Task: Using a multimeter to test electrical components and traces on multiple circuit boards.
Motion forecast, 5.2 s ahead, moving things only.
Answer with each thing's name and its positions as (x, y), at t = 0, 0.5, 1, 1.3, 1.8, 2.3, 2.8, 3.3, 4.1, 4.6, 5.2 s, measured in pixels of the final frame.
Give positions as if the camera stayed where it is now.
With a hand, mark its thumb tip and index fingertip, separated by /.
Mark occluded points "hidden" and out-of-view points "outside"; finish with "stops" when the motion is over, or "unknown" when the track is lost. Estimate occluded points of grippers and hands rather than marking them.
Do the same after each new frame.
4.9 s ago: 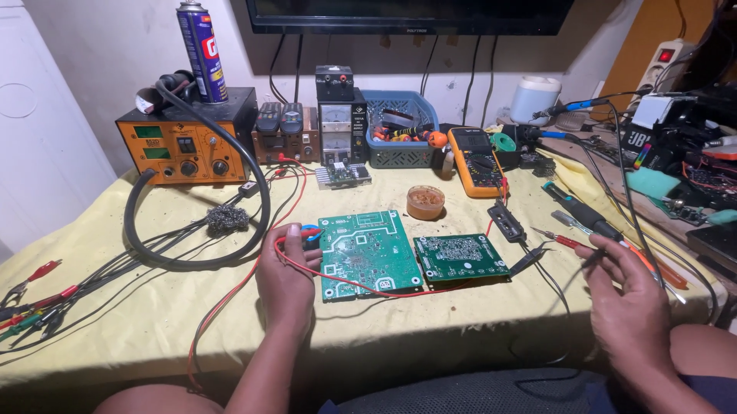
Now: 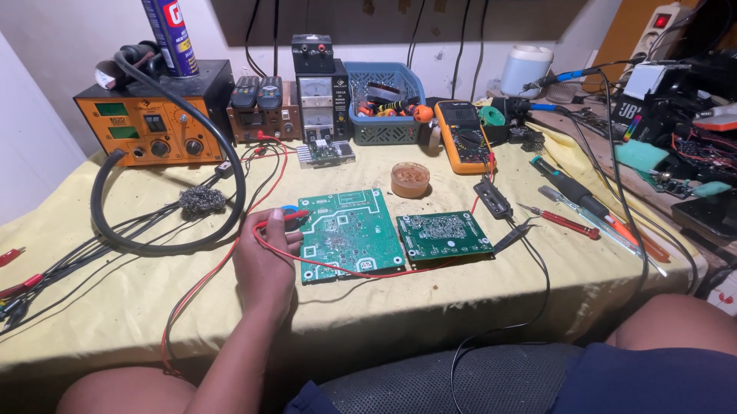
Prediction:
red multimeter probe: (284, 217) (286, 216) (287, 219) (287, 220) (285, 216) (282, 217) (284, 215) (306, 217) (325, 224) (335, 207) (326, 226)
black multimeter probe: hidden hidden hidden hidden (490, 368) (537, 232) (525, 228) (496, 222) (479, 246) (507, 218) (520, 232)
left hand: (278, 206)/(287, 210) (278, 206)/(287, 210) (277, 210)/(289, 215) (276, 212)/(289, 218) (276, 209)/(290, 215) (274, 209)/(288, 216) (282, 210)/(287, 210) (302, 218)/(310, 216) (320, 230)/(330, 226) (336, 213)/(342, 204) (324, 227)/(332, 226)

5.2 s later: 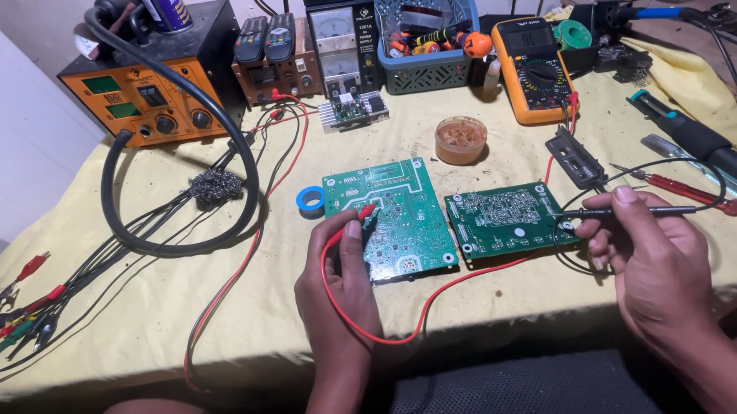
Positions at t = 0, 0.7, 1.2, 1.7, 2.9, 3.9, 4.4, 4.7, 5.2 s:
red multimeter probe: (355, 222) (293, 229) (297, 234) (297, 233) (298, 234) (347, 219) (341, 223) stops
black multimeter probe: (628, 212) (625, 211) (623, 212) (623, 211) (604, 194) stops
left hand: (352, 226)/(363, 219) (303, 219)/(297, 228) (308, 228)/(306, 238) (307, 227)/(304, 237) (307, 229)/(304, 238) (357, 219)/(365, 216) (349, 221)/(357, 219) stops
right hand: (618, 190)/(589, 205) (614, 188)/(584, 203) (610, 188)/(582, 204) (610, 188)/(582, 204) (580, 179)/(567, 188) stops

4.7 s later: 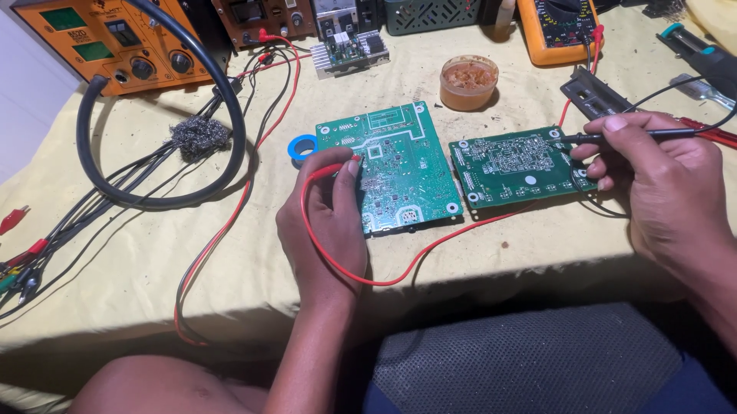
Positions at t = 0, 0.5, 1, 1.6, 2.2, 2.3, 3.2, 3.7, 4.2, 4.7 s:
red multimeter probe: (340, 167) (338, 167) (339, 168) (340, 168) (342, 167) (344, 166) (354, 165) (370, 161) (375, 160) (378, 160)
left hand: (350, 165)/(358, 164) (348, 167)/(358, 166) (348, 166)/(357, 166) (350, 166)/(360, 167) (352, 166)/(360, 166) (354, 167)/(361, 166) (367, 165)/(373, 163) (382, 160)/(391, 159) (387, 157)/(397, 159) (390, 159)/(399, 160)

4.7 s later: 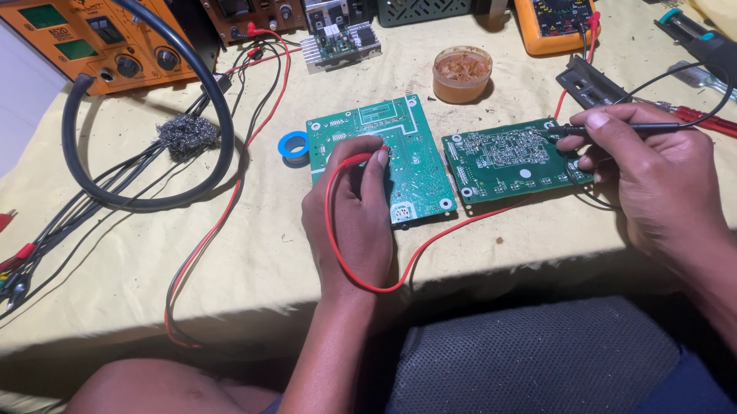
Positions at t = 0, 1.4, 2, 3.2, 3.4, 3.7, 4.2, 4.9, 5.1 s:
red multimeter probe: (365, 156) (363, 155) (363, 154) (359, 144) (359, 144) (362, 144) (364, 143) (330, 161) (331, 161)
left hand: (378, 155)/(387, 156) (377, 152)/(387, 158) (376, 151)/(387, 156) (371, 142)/(381, 143) (370, 142)/(382, 146) (373, 140)/(384, 143) (374, 140)/(386, 143) (341, 159)/(352, 158) (343, 158)/(353, 158)

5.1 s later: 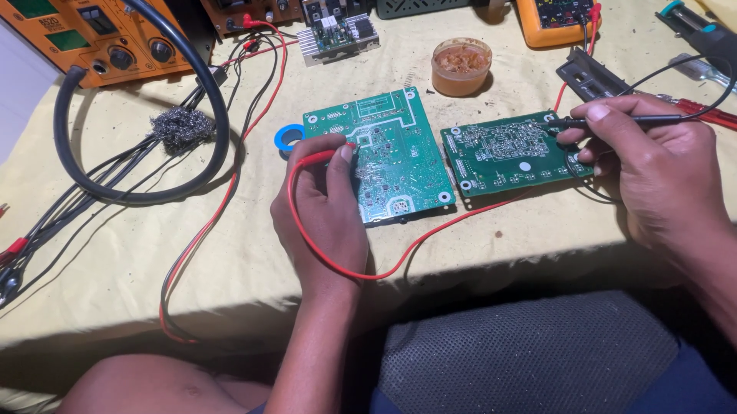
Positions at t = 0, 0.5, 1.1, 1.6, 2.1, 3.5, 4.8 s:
red multimeter probe: (329, 153) (334, 151) (317, 157) (317, 156) (313, 156) (324, 160) (322, 160)
left hand: (341, 150)/(351, 149) (345, 148)/(356, 148) (328, 153)/(338, 150) (325, 151)/(337, 150) (321, 152)/(334, 151) (334, 154)/(345, 155) (332, 155)/(342, 155)

